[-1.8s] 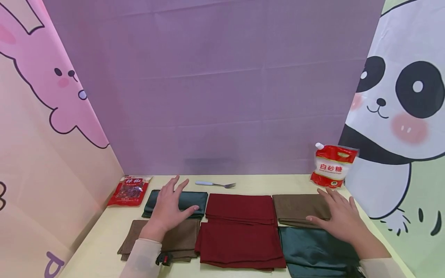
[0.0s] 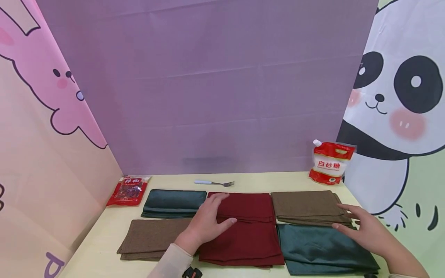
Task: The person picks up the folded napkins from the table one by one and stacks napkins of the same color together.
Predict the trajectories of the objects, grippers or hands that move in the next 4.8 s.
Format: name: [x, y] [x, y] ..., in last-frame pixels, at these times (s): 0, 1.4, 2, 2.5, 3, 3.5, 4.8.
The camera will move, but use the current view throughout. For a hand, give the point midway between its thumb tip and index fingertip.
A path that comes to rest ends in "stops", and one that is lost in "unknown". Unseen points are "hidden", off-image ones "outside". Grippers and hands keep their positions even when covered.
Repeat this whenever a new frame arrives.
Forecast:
dark teal folded napkin: [324, 249] [324, 249] [324, 248] [324, 248] [322, 237] [319, 232] [320, 223]
left hand: [240, 204] [275, 220] [276, 223] [279, 226] [282, 224] [288, 225] [285, 215]
right hand: [339, 211] [347, 228] [348, 235] [347, 227] [348, 215] [350, 210] [357, 204]

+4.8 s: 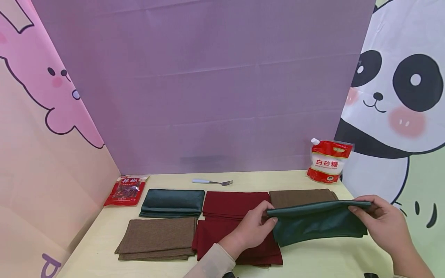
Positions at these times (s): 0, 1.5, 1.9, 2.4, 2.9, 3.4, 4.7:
dark teal folded napkin: [318, 222] [286, 214] [280, 211] [272, 207] [267, 204] [261, 202] [233, 196]
left hand: [283, 214] [254, 196] [250, 196] [242, 192] [236, 189] [230, 190] [209, 187]
right hand: [355, 202] [320, 193] [315, 192] [308, 187] [304, 182] [298, 181] [272, 177]

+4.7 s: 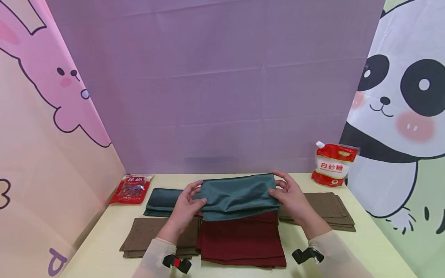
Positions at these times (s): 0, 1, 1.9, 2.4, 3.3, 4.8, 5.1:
dark teal folded napkin: [237, 197] [216, 189] [200, 186] [195, 186] [186, 190] [178, 196] [176, 198]
left hand: [214, 188] [195, 181] [180, 179] [176, 180] [168, 181] [160, 188] [160, 189]
right hand: [277, 179] [255, 175] [239, 173] [233, 174] [223, 177] [214, 186] [213, 187]

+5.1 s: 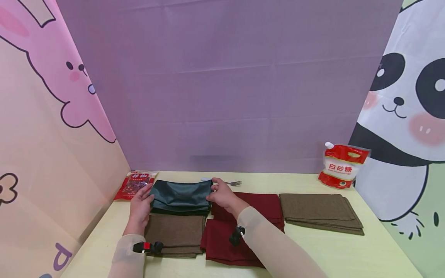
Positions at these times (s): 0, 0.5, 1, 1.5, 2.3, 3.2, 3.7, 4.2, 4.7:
left hand: [164, 187] [163, 187] [162, 189] [163, 189] [166, 190] [167, 191] [164, 187] [165, 182] [173, 181]
right hand: [218, 186] [217, 188] [217, 189] [218, 189] [217, 192] [218, 192] [220, 191] [225, 189] [237, 192]

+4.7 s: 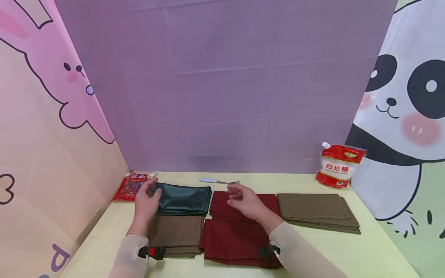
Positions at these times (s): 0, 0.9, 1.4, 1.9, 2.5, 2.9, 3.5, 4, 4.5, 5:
dark red folded napkin: [244, 243] [244, 243] [244, 243] [244, 243] [244, 243] [244, 243] [247, 244] [250, 252] [252, 256] [252, 257]
left hand: [171, 181] [193, 192] [204, 201] [211, 209] [216, 217] [219, 221] [221, 228] [224, 236] stops
right hand: [236, 192] [259, 205] [266, 211] [275, 216] [280, 224] [281, 230] [282, 235] [284, 236] [285, 238] [287, 240]

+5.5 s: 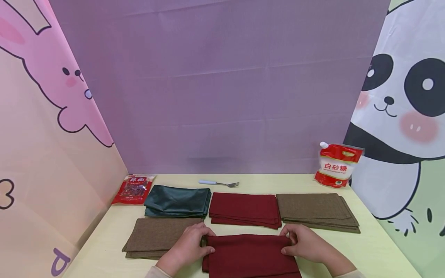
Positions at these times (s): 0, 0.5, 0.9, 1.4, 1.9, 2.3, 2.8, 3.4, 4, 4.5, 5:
dark red folded napkin: [250, 257] [250, 257] [250, 257] [251, 256] [251, 249] [251, 248] [251, 248] [251, 248] [251, 240] [251, 235] [252, 231]
left hand: [224, 240] [224, 241] [224, 239] [224, 236] [224, 228] [224, 226] [225, 226] [228, 232] [225, 224] [225, 222] [224, 219]
right hand: [287, 241] [289, 243] [289, 242] [288, 237] [286, 228] [286, 225] [285, 224] [284, 226] [287, 221] [287, 215] [288, 212]

